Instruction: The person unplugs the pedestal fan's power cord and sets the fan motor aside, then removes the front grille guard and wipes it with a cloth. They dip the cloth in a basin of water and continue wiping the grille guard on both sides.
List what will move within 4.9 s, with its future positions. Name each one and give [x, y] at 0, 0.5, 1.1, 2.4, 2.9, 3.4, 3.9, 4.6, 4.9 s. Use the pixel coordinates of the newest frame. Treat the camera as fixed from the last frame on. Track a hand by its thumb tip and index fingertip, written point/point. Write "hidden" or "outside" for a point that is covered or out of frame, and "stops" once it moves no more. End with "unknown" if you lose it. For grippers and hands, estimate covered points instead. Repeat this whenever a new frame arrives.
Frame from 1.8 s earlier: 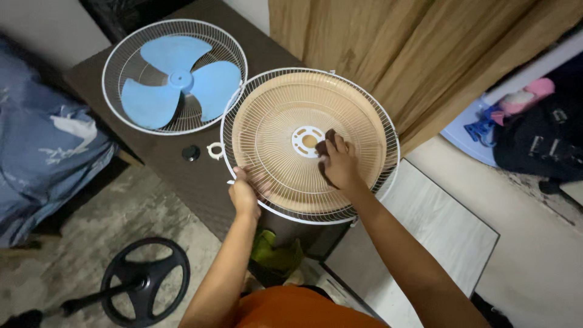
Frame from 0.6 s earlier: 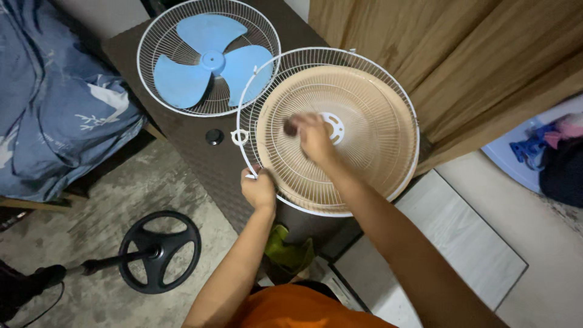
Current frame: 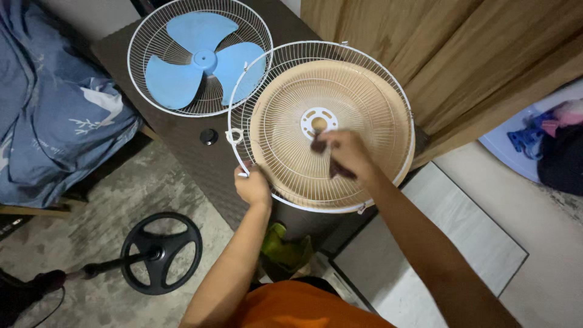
dark brown cloth: [327, 154] [327, 159] [320, 105] [284, 149] [308, 169] [336, 132] [350, 142] [266, 146] [326, 175]
left hand: [253, 167]/[249, 164] [252, 165]/[250, 161] [251, 168]/[251, 165] [243, 156]/[243, 158] [247, 155]/[247, 156] [251, 159]/[250, 158] stops
right hand: [333, 151]/[322, 140] [335, 161]/[323, 152] [324, 113]/[315, 97] [296, 170]/[277, 158] [293, 172]/[281, 162] [338, 131]/[340, 116] [363, 151]/[357, 137] [275, 159]/[263, 144] [337, 189]/[324, 180]

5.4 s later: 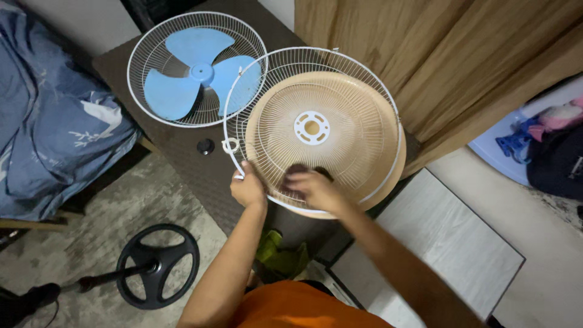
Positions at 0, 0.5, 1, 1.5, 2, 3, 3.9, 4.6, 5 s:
white wire fan grille with ring hub: [312, 128] [303, 121] [300, 101] [290, 93] [295, 90] [291, 77] [317, 85] [337, 98] [360, 122]
dark brown cloth: [297, 177] [354, 136] [344, 116] [329, 167] [315, 168] [322, 159] [290, 166] [275, 182] [280, 115]
left hand: [246, 163]/[249, 169] [230, 150]/[241, 155] [211, 149]/[222, 144] [201, 145]/[206, 139] [197, 148]/[203, 137] [199, 147]/[207, 137] [230, 150]/[245, 141] [245, 153]/[262, 151] [272, 163]/[274, 155]
right hand: [303, 192]/[286, 186] [347, 154]/[346, 138] [350, 130]/[355, 116] [341, 160]/[339, 162] [327, 177]/[326, 172] [330, 162]/[324, 156] [281, 173]/[269, 164] [277, 161]/[265, 158] [285, 125]/[264, 114]

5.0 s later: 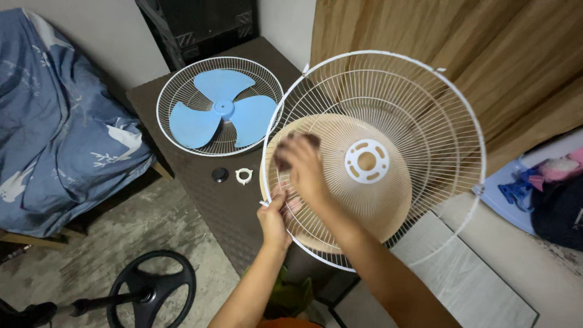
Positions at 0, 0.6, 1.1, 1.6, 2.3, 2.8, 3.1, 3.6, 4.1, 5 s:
white wire fan grille with ring hub: [367, 161] [397, 173] [387, 175] [383, 168] [372, 175] [364, 169] [360, 170] [357, 172] [348, 165] [342, 149]
dark brown cloth: [293, 150] [311, 139] [312, 119] [306, 113] [340, 98] [321, 128] [321, 131] [319, 134] [337, 148] [320, 161]
left hand: [281, 195]/[284, 187] [307, 208]/[312, 189] [303, 205]/[306, 185] [297, 195]/[300, 178] [290, 194]/[293, 173] [284, 199]/[285, 176] [282, 201]/[282, 176] [280, 206]/[280, 183] [272, 204]/[270, 179] [240, 191]/[248, 167]
right hand: [297, 160]/[279, 148] [320, 151]/[310, 134] [319, 127]/[311, 104] [316, 131]/[306, 108] [341, 113]/[350, 91] [327, 130]/[329, 126] [327, 147]/[320, 143] [326, 147]/[318, 143] [343, 160]/[332, 158] [335, 164]/[335, 149]

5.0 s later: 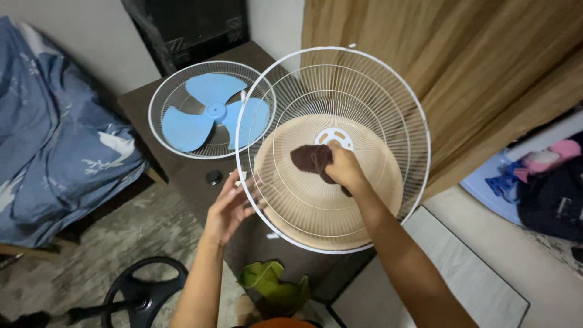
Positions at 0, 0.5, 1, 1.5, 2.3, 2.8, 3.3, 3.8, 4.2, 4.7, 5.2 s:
white wire fan grille with ring hub: [333, 148] [321, 158] [330, 160] [337, 163] [339, 171] [339, 177] [351, 177] [353, 177] [359, 182] [356, 182] [354, 173]
dark brown cloth: [312, 160] [337, 178] [324, 155] [322, 156] [311, 180] [376, 153] [330, 183] [305, 162] [337, 167] [322, 173] [273, 187]
left hand: [235, 191]/[242, 168] [235, 187]/[248, 179] [251, 191]/[262, 182] [256, 192]/[264, 181] [252, 195]/[263, 184] [254, 196]/[265, 188] [269, 194]/[276, 184] [272, 194]/[280, 185] [277, 191]/[287, 185] [278, 208]/[284, 184] [275, 207]/[280, 191]
right hand: [328, 163]/[327, 149] [343, 168]/[342, 152] [322, 160]/[316, 163] [325, 160]/[320, 158] [307, 186]/[300, 182] [376, 158]/[372, 149] [308, 177]/[299, 174] [302, 177]/[294, 166] [341, 134]/[334, 132] [327, 143]/[331, 136] [280, 195]/[272, 184]

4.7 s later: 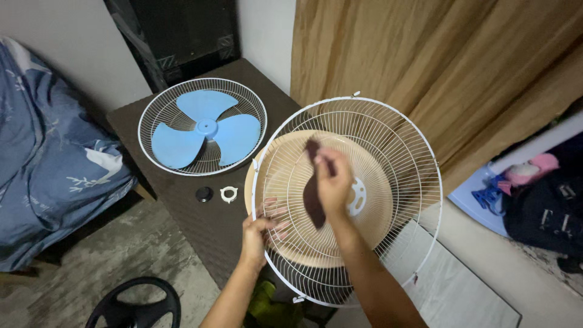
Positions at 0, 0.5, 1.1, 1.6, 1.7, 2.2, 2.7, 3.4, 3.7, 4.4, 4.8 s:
white wire fan grille with ring hub: [347, 197] [345, 188] [350, 188] [361, 200] [361, 203] [350, 205] [345, 202] [342, 205] [344, 201] [331, 167] [317, 160]
dark brown cloth: [313, 189] [264, 204] [278, 205] [293, 168] [305, 172] [324, 151] [331, 118] [325, 141] [302, 182] [312, 198] [309, 205]
left hand: [270, 225]/[275, 200] [267, 223]/[271, 207] [270, 220]/[279, 191] [284, 223]/[291, 193] [281, 225]/[290, 197] [273, 217]/[283, 189] [270, 213]/[280, 183] [265, 216]/[275, 188] [266, 210]/[275, 185] [272, 220]/[265, 190] [259, 222]/[252, 197]
right hand: [318, 159]/[321, 152] [271, 212]/[263, 201] [290, 202]/[276, 200] [301, 167]/[288, 150] [318, 148]/[305, 128] [337, 128]/[330, 105] [342, 122]/[340, 100] [333, 148]/[328, 124] [293, 189]/[282, 170] [307, 190]/[328, 177] [302, 194]/[324, 179]

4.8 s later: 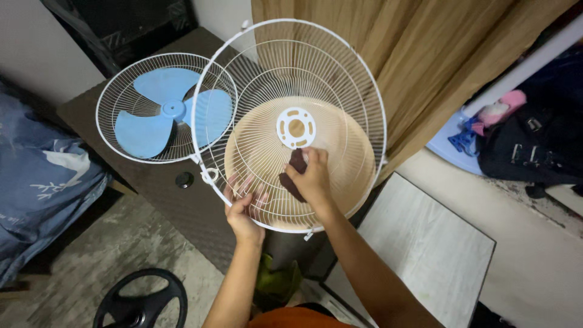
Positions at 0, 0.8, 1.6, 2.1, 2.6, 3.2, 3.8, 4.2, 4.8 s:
white wire fan grille with ring hub: [295, 128] [324, 136] [317, 164] [318, 157] [313, 175] [322, 177] [413, 269] [406, 262] [397, 264]
dark brown cloth: [293, 175] [339, 170] [273, 151] [260, 187] [255, 143] [334, 162] [402, 255] [403, 274] [394, 258]
left hand: [246, 199]/[234, 175] [213, 177]/[223, 159] [249, 217]/[237, 173] [252, 219]/[237, 175] [244, 226]/[232, 181] [244, 219]/[238, 171] [345, 233]/[353, 203] [343, 254]/[341, 230] [340, 263]/[335, 244]
right hand: [286, 165]/[305, 146] [319, 165]/[321, 146] [264, 125]/[275, 107] [260, 179]/[244, 167] [265, 136]/[257, 132] [338, 161]/[335, 145] [412, 256]/[413, 241] [414, 270]/[414, 261] [406, 254]/[405, 243]

